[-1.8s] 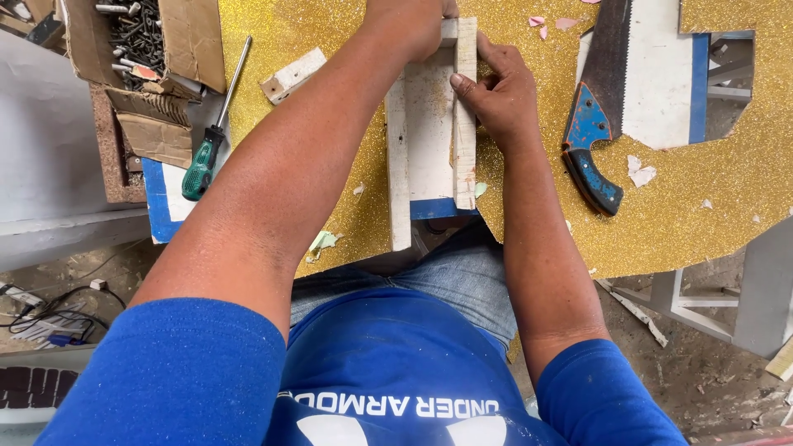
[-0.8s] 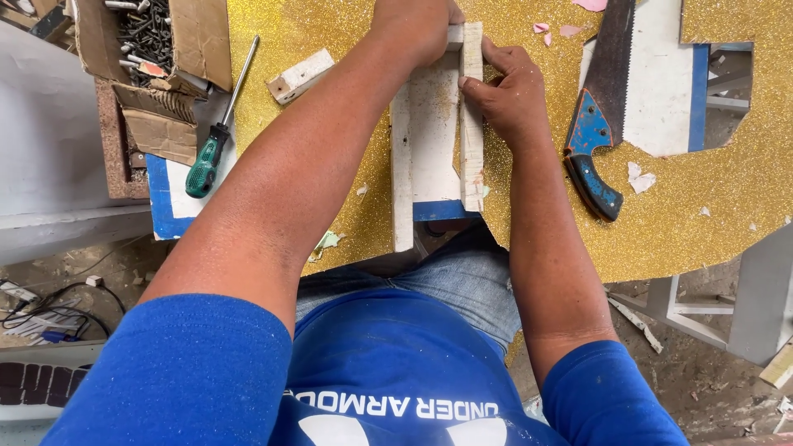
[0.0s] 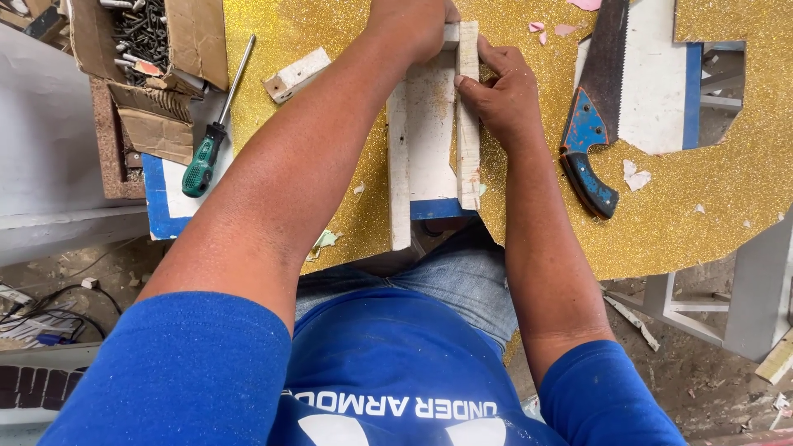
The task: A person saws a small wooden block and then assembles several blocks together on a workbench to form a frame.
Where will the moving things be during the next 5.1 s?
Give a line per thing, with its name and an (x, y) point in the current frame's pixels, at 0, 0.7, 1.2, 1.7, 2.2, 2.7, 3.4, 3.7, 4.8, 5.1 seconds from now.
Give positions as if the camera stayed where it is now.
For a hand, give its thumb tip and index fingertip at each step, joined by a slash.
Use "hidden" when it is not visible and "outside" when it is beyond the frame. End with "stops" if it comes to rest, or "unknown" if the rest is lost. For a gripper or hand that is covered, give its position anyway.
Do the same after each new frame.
left hand: (429, 43)/(447, 53) (428, 42)/(452, 50) (433, 34)/(456, 28) (432, 40)/(447, 51) (437, 32)/(454, 50) (434, 40)/(440, 51) (481, 56)/(449, 47) (487, 72)/(447, 39) (455, 36)/(454, 45) (455, 37)/(454, 45)

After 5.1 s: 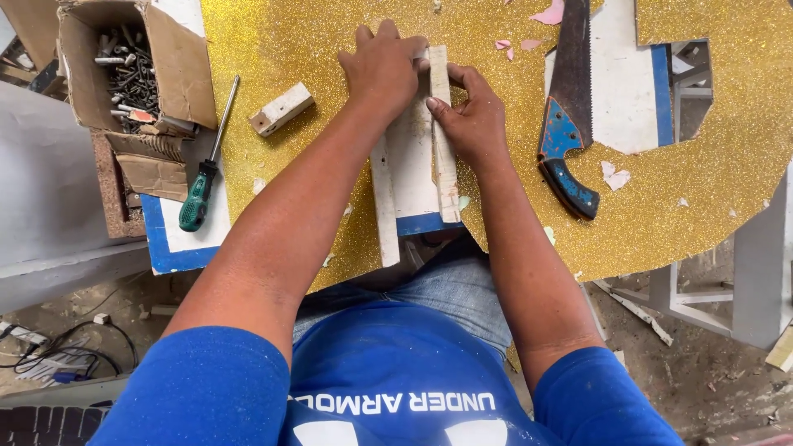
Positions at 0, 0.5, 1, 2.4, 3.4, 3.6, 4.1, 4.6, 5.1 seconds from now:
left hand: (424, 61)/(425, 68) (422, 61)/(430, 52) (428, 60)/(430, 52) (424, 60)/(417, 69) (418, 63)/(427, 52) stops
right hand: (430, 105)/(444, 69) (432, 105)/(446, 68) (433, 106)/(447, 69) (438, 129)/(444, 71) stops

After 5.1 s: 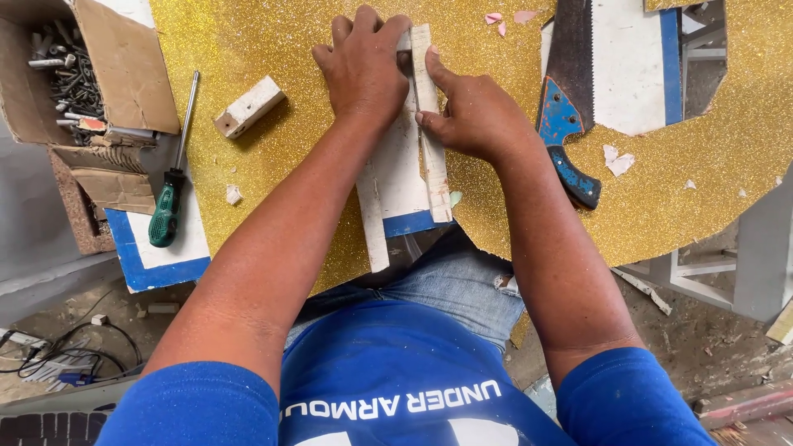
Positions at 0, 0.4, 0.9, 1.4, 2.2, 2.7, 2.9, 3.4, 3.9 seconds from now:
left hand: (406, 49)/(410, 33) (395, 54)/(410, 29) (397, 51)/(409, 28) (394, 55)/(410, 30) (397, 50)/(406, 28) (386, 55)/(411, 28) (386, 60)/(409, 21) (387, 60)/(407, 30) (394, 61)/(406, 44)
right hand: (423, 121)/(426, 50) (419, 128)/(429, 49) (419, 126)/(428, 47) (426, 126)/(447, 50) (421, 130)/(432, 53) stops

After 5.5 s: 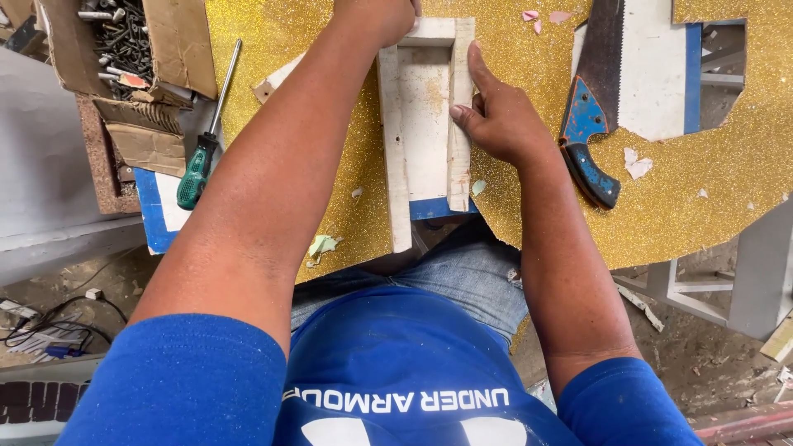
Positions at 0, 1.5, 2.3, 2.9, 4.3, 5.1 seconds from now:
left hand: outside/(362, 8) (384, 26)/(412, 27) (395, 23)/(418, 23) stops

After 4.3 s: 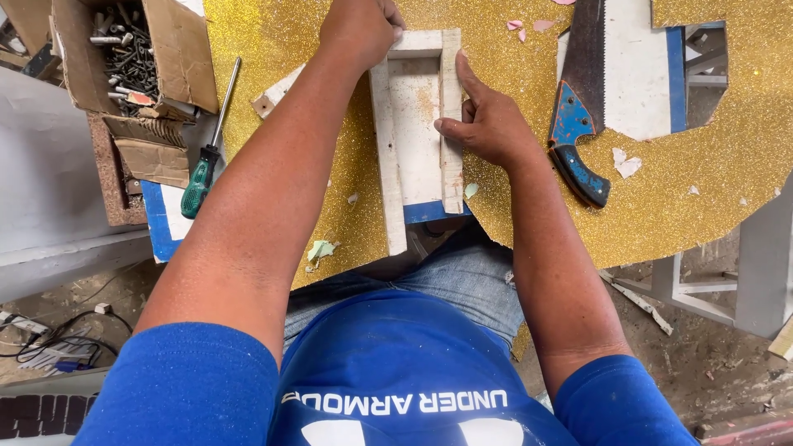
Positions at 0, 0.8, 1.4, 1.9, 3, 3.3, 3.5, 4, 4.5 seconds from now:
long white wooden strip: (451, 121) (450, 122) (451, 123) (449, 123) (450, 122) (450, 121) (450, 123) (449, 121) (476, 107)
short white wooden block: (416, 43) (416, 43) (416, 44) (417, 43) (417, 45) (416, 44) (415, 44) (416, 42) (330, 10)
left hand: (390, 35)/(403, 37) (390, 40)/(403, 36) (391, 37)/(402, 36) (392, 36)/(402, 36) (390, 36)/(403, 37) (391, 36)/(403, 36) (392, 35)/(402, 33) (416, 53)/(406, 42) (333, 30)/(318, 34)
right hand: (441, 127)/(457, 51) (440, 128)/(457, 52) (440, 127)/(457, 52) (440, 125)/(460, 52) (452, 122)/(457, 53) (453, 123)/(457, 54) (444, 122)/(456, 52) (431, 127)/(458, 52) (465, 111)/(479, 56)

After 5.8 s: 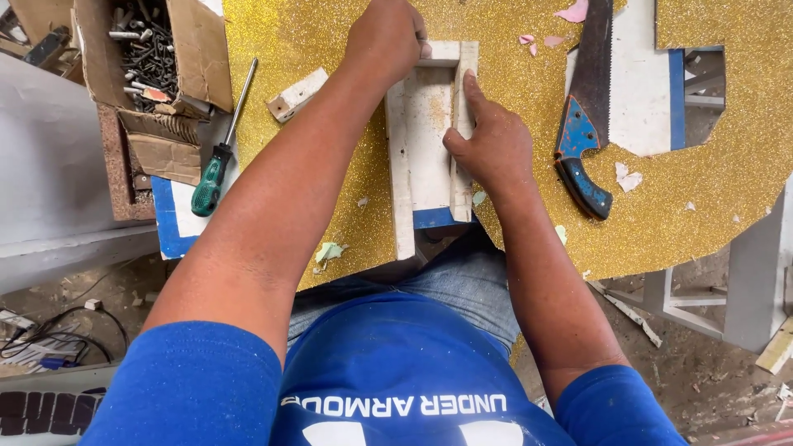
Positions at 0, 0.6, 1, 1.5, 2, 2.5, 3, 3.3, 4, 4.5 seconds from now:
left hand: (411, 48)/(427, 52) (418, 59)/(421, 62) (410, 56)/(425, 48) (413, 51)/(415, 57) (415, 48)/(419, 48) (418, 64)/(417, 51) (417, 63)/(418, 50) stops

